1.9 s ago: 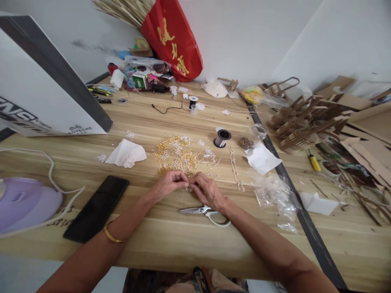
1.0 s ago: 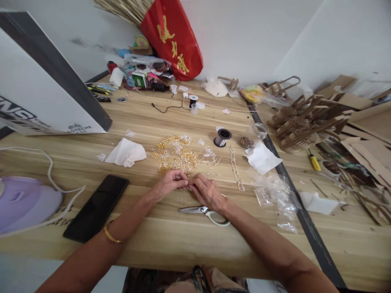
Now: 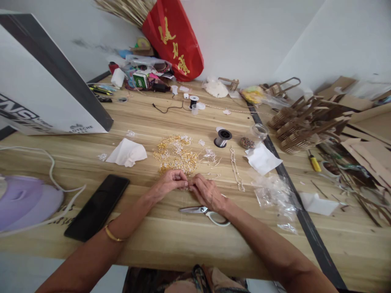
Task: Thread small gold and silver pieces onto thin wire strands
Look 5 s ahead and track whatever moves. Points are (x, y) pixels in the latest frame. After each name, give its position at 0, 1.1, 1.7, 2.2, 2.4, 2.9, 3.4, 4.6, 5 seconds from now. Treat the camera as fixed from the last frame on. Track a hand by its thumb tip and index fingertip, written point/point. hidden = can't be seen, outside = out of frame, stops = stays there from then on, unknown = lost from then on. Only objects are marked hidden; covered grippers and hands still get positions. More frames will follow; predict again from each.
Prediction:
right hand: (191, 187)/(190, 188) (193, 184)/(192, 187) (191, 187)/(190, 187) (190, 189)/(189, 189) (189, 190)/(188, 189) (191, 189)/(187, 186) (195, 181)/(192, 179) (194, 181)/(189, 182) (193, 182)/(192, 183)

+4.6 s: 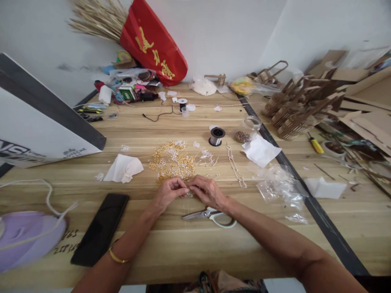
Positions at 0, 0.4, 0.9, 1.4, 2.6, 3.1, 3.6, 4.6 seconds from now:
thin wire strand with small beads: (189, 192) (189, 192) (187, 191) (187, 191) (191, 190) (194, 187) (195, 186) (194, 182)
left hand: (192, 190)/(186, 190) (193, 191)/(187, 191) (189, 187)/(185, 189) (189, 189)/(184, 188) (190, 187)/(188, 188) (191, 183)/(192, 185) (193, 181)/(193, 183) (192, 178)/(192, 180)
right hand: (191, 187)/(187, 189) (190, 188)/(190, 189) (190, 192)/(187, 193) (190, 192)/(188, 193) (192, 186)/(188, 187) (193, 183)/(191, 184) (194, 181)/(193, 182) (195, 176)/(194, 180)

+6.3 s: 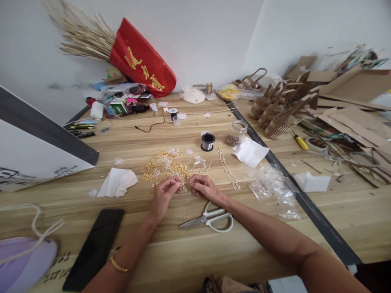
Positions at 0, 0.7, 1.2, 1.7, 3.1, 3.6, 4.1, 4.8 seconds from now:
left hand: (180, 183)/(181, 190) (183, 185)/(182, 189) (186, 192)/(186, 194) stops
right hand: (191, 186)/(192, 188) (191, 189)/(191, 190) (190, 195)/(189, 197) (190, 188)/(184, 184) (187, 190)/(187, 191) stops

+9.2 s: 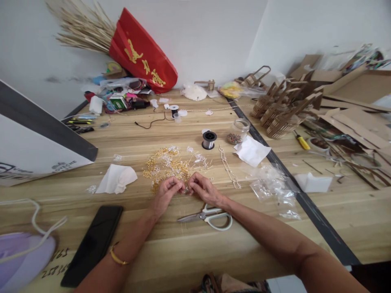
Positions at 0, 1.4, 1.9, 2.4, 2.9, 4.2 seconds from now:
left hand: (184, 184)/(183, 189) (186, 186)/(184, 190) (190, 192)/(188, 186) (188, 189)/(188, 190) (187, 186)/(185, 189) (189, 189)/(187, 192)

